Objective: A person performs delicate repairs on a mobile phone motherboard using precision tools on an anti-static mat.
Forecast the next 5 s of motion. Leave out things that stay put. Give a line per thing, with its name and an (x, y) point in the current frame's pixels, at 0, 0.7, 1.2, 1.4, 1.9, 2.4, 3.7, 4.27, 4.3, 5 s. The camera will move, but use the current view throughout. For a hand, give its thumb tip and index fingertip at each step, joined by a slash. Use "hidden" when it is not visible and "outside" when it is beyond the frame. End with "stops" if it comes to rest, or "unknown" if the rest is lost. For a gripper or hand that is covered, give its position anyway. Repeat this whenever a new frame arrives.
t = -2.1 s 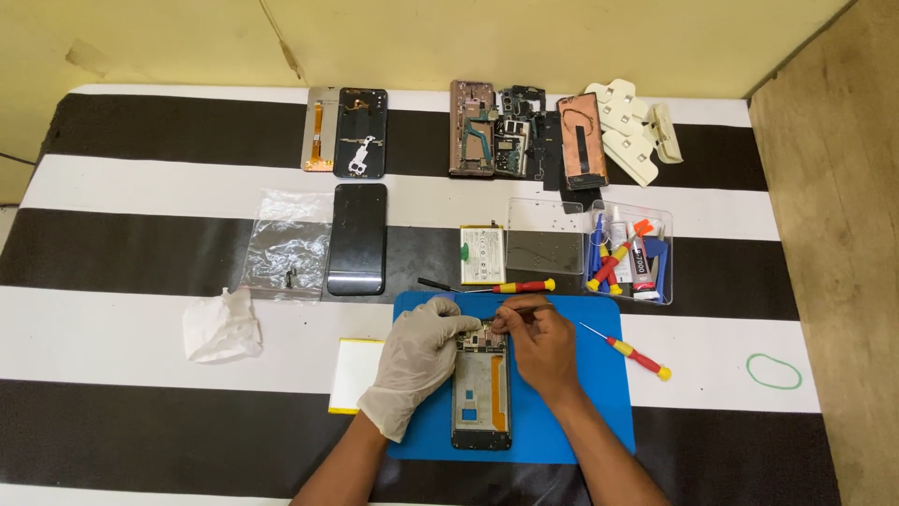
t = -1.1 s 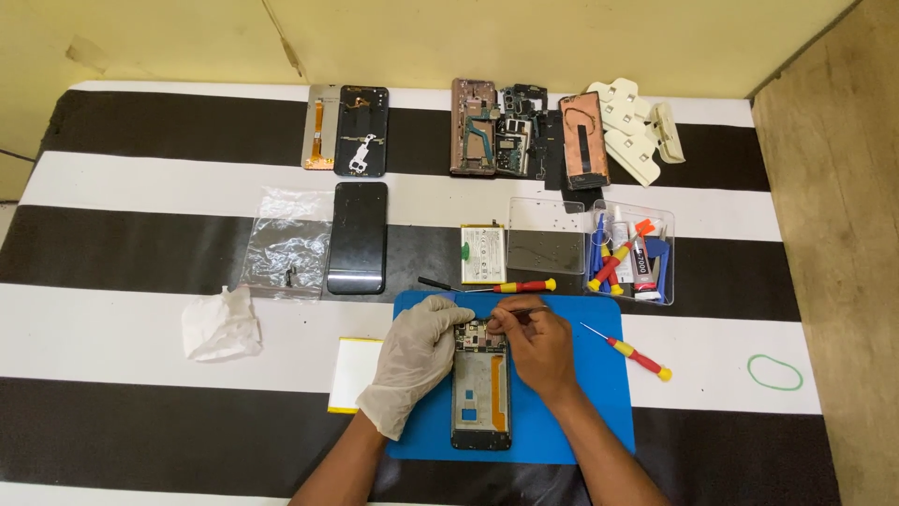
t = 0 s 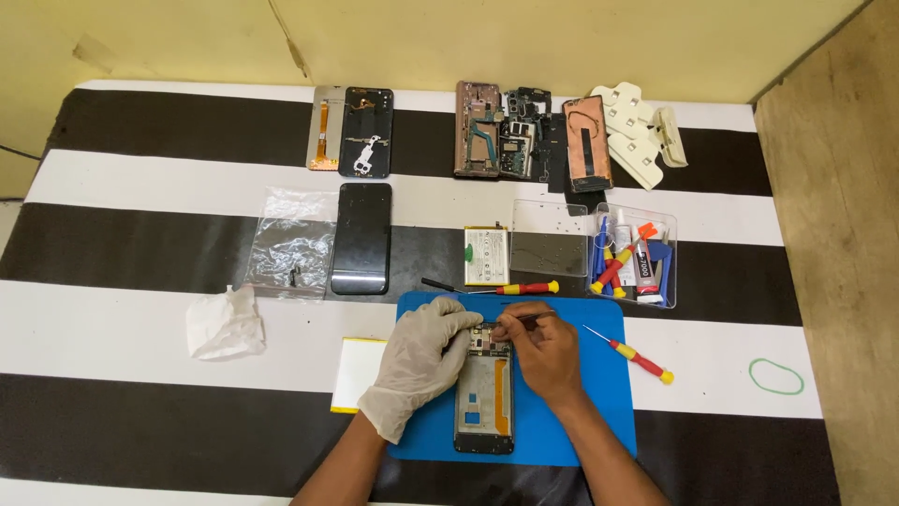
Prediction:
metal tweezers: (525, 318) (545, 315) (547, 316) (546, 316) (547, 315) (540, 326) (529, 328) (529, 323) (530, 324) (538, 315)
left hand: (461, 329)/(482, 325) (474, 332)/(477, 327) (476, 335)/(477, 327) (475, 335)/(476, 327) (481, 345)/(480, 325) (456, 340)/(472, 318) (475, 390)/(471, 322) (472, 367)/(469, 335) stops
right hand: (508, 316)/(505, 319) (530, 310)/(525, 314) (534, 312)/(530, 317) (532, 313)/(528, 317) (532, 313)/(530, 314) (527, 324)/(522, 329) (506, 329)/(506, 326) (512, 316)/(512, 319) (513, 316)/(513, 319) (521, 310)/(522, 310)

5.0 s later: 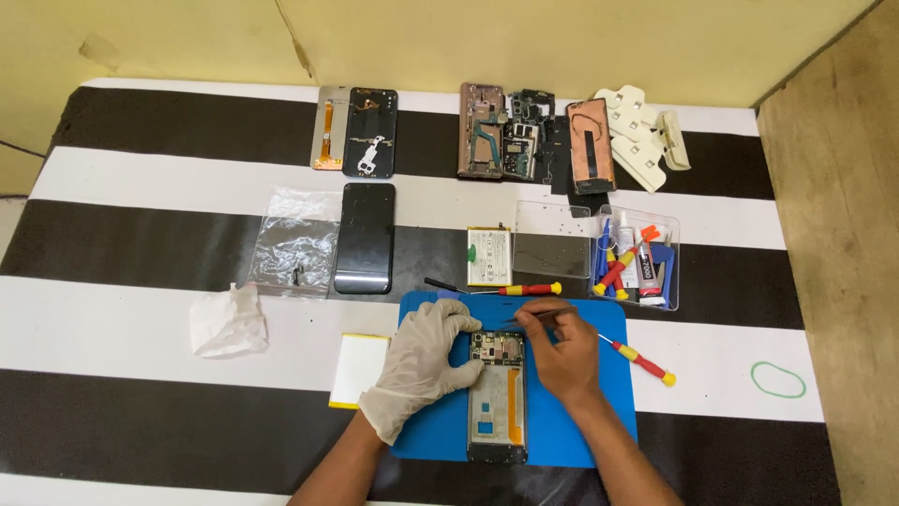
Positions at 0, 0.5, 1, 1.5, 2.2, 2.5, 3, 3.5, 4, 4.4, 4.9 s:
metal tweezers: (541, 316) (553, 306) (586, 302) (533, 323) (545, 337) (534, 335) (513, 335) (509, 337) (521, 325) (523, 324) (530, 322)
left hand: (475, 364)/(476, 334) (474, 347)/(477, 331) (473, 345)/(477, 333) (482, 360)/(486, 330) (486, 360)/(486, 321) (485, 366)/(486, 315) (475, 362)/(480, 332) stops
right hand: (524, 311)/(525, 311) (535, 301)/(534, 302) (572, 297)/(571, 295) (520, 319)/(519, 323) (524, 346)/(526, 345) (515, 340)/(515, 337) (493, 331)/(493, 340) (489, 332)/(492, 347) (504, 316)/(504, 331) (507, 314)/(506, 322) (515, 313)/(512, 321)

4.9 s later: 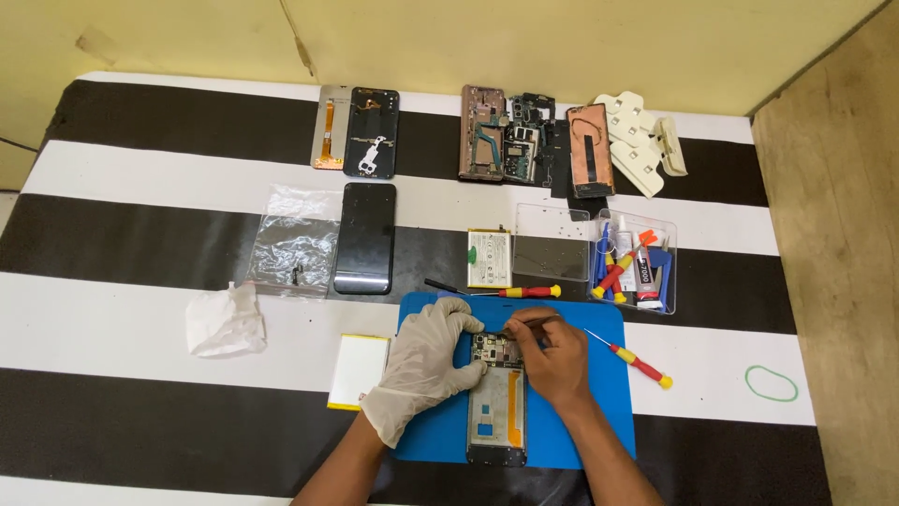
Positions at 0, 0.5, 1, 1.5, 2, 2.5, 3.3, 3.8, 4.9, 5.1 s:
metal tweezers: (531, 323) (543, 320) (555, 321) (553, 320) (554, 320) (550, 334) (585, 316) (632, 308) (622, 307) (621, 307)
left hand: (472, 364)/(476, 336) (474, 367)/(481, 335) (476, 366)/(485, 331) (499, 360)/(505, 325) (499, 358)/(505, 324) (498, 360)/(503, 324) (494, 355)/(511, 327) (490, 358)/(508, 333) (490, 354)/(501, 329) (490, 355)/(500, 330)
right hand: (516, 314)/(513, 323) (533, 313)/(531, 320) (540, 317)/(542, 325) (533, 325)/(534, 322) (532, 326)/(532, 324) (530, 343)/(529, 347) (567, 316)/(565, 314) (628, 296)/(619, 297) (615, 296)/(606, 294) (614, 294)/(605, 293)

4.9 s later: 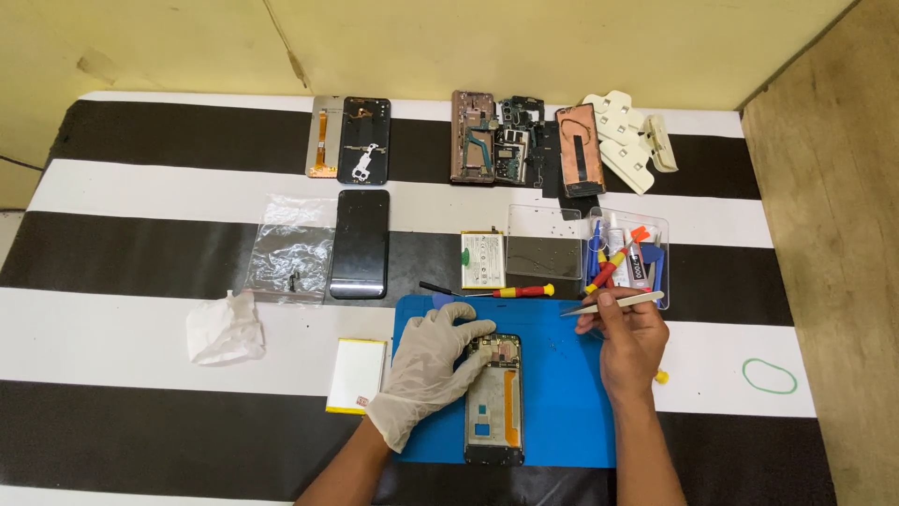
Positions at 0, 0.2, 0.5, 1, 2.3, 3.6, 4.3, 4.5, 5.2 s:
metal tweezers: (614, 304) (613, 303) (614, 304) (615, 304) (714, 320) (702, 307) (692, 307) (692, 304) (658, 297)
left hand: (485, 355)/(497, 329) (485, 355)/(495, 330) (486, 354)/(494, 330) (486, 350)/(494, 330) (488, 350)/(490, 323) (487, 350)/(489, 321) (487, 349)/(489, 322) (485, 349)/(489, 322) (470, 334)/(486, 317)
right hand: (606, 293)/(598, 292) (606, 291)/(597, 290) (609, 293)/(600, 292) (610, 292)/(602, 291) (718, 306)/(715, 310) (707, 291)/(697, 298) (694, 290)/(685, 295) (689, 289)/(684, 291) (646, 287)/(649, 285)

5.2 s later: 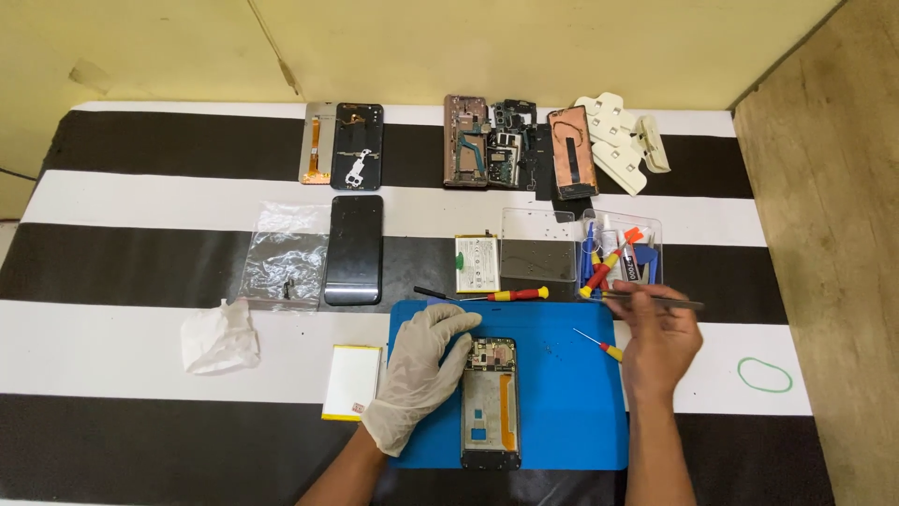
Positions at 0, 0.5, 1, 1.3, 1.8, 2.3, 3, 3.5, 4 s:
metal tweezers: (650, 298) (613, 298) (588, 270) (589, 284) (599, 283) (600, 282) (598, 284) (599, 287) (527, 347)
small thin metal bracket: (354, 153) (354, 153) (354, 153) (354, 153) (354, 154) (351, 150) (412, 234) (474, 320) (490, 341)
left hand: (463, 339)/(479, 321) (442, 316)/(456, 298) (399, 224)/(404, 209) (359, 166)/(365, 164) (348, 150)/(329, 145) (329, 151)/(328, 149) (366, 194)/(368, 206) (453, 314)/(448, 282) (477, 341)/(479, 318)
right hand: (639, 288)/(641, 286) (602, 296)/(609, 291) (559, 272)/(567, 266) (565, 283)/(574, 273) (577, 279)/(587, 269) (577, 278)/(586, 271) (574, 279)/(582, 273) (572, 293)/(580, 278) (509, 351)/(513, 339)

